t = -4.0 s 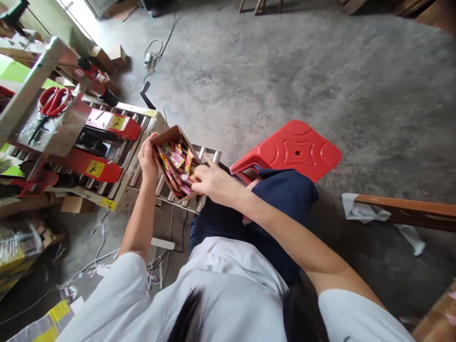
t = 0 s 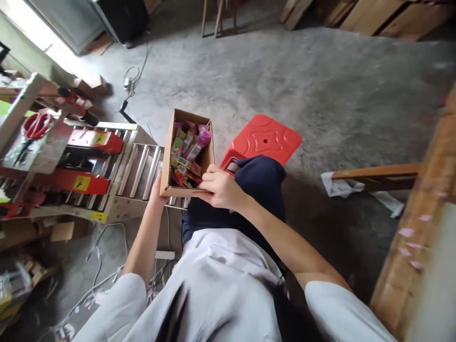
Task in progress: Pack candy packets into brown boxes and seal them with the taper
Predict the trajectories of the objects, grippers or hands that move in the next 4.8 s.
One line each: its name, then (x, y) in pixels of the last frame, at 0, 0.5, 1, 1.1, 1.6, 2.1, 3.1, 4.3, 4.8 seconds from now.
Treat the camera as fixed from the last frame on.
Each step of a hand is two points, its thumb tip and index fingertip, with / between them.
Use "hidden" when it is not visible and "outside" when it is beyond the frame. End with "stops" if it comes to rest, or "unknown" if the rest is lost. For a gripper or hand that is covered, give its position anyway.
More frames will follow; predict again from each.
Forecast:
brown cardboard box of candy: (189, 154) (171, 154) (159, 157) (157, 157) (163, 167) (166, 169) (102, 159) hidden hidden
brown cardboard box of candy: hidden hidden hidden hidden hidden hidden hidden outside (355, 180)
right hand: (190, 195)/(199, 195) (180, 179)/(189, 179) (182, 178)/(186, 177) (179, 180)/(178, 179) (156, 175)/(156, 156) (168, 149)/(156, 144) (244, 166)/(245, 159) outside (361, 253)/(366, 266)

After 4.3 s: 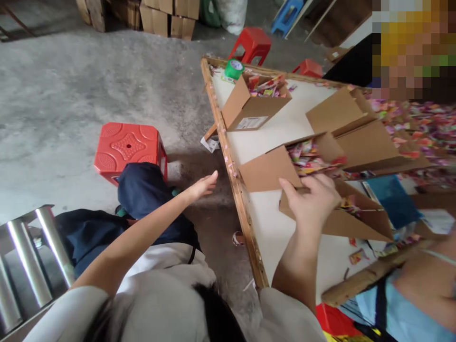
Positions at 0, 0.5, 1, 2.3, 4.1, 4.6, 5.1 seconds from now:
brown cardboard box of candy: (289, 165) (118, 189) outside outside hidden hidden hidden
brown cardboard box of candy: (349, 217) (349, 217) (349, 217) (349, 217) (349, 217) (349, 217) (335, 196)
right hand: (284, 177)/(298, 189) (148, 243)/(150, 254) outside outside (207, 178)/(203, 171) (293, 175)/(302, 166) (315, 198)/(320, 205)

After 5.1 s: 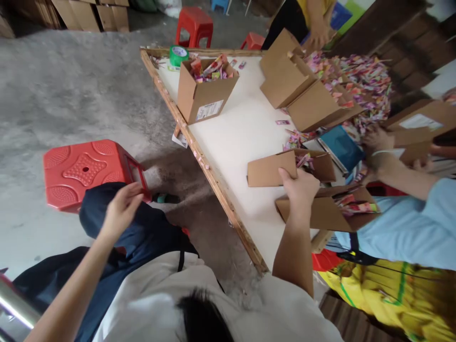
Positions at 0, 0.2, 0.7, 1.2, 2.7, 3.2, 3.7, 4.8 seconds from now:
brown cardboard box of candy: (289, 169) (273, 175) (22, 242) outside outside hidden hidden hidden
brown cardboard box of candy: (329, 210) (329, 210) hidden hidden hidden hidden (310, 222) (110, 225)
left hand: (144, 195)/(140, 184) (190, 179)/(195, 186) unknown
right hand: (280, 169)/(286, 174) (277, 178)/(283, 188) (108, 273)/(111, 279) outside outside (148, 212)/(148, 203) (313, 197)/(356, 190) (144, 274)/(154, 273)

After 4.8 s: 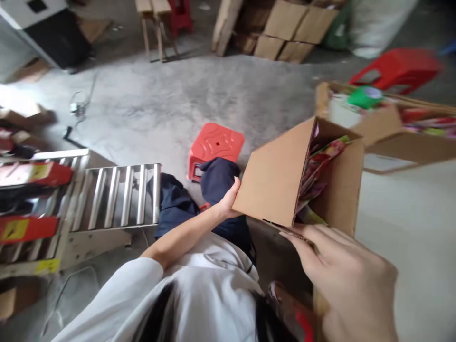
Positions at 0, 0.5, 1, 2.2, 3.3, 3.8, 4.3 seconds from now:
brown cardboard box of candy: (298, 181) (127, 183) (110, 196) (117, 203) (110, 204) stops
left hand: (236, 178)/(259, 188) (118, 203)/(129, 201) (74, 192)/(79, 185) (104, 209)/(108, 204) (155, 214)/(126, 191) (120, 205)/(98, 193) (105, 203)/(111, 199)
right hand: (299, 228)/(290, 236) (143, 200)/(143, 209) (107, 208)/(103, 199) (121, 196)/(107, 181) (133, 204)/(121, 191) (128, 199)/(121, 186) (120, 210)/(115, 194)

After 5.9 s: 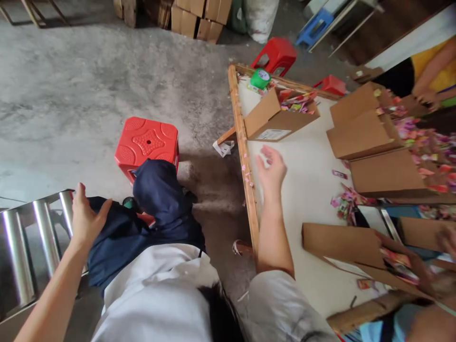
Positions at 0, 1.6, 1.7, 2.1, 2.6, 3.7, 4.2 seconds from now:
brown cardboard box of candy: (363, 256) outside outside outside outside outside outside
right hand: (256, 156)/(261, 146) (21, 302)/(44, 297) (30, 296)/(41, 298) outside outside outside outside

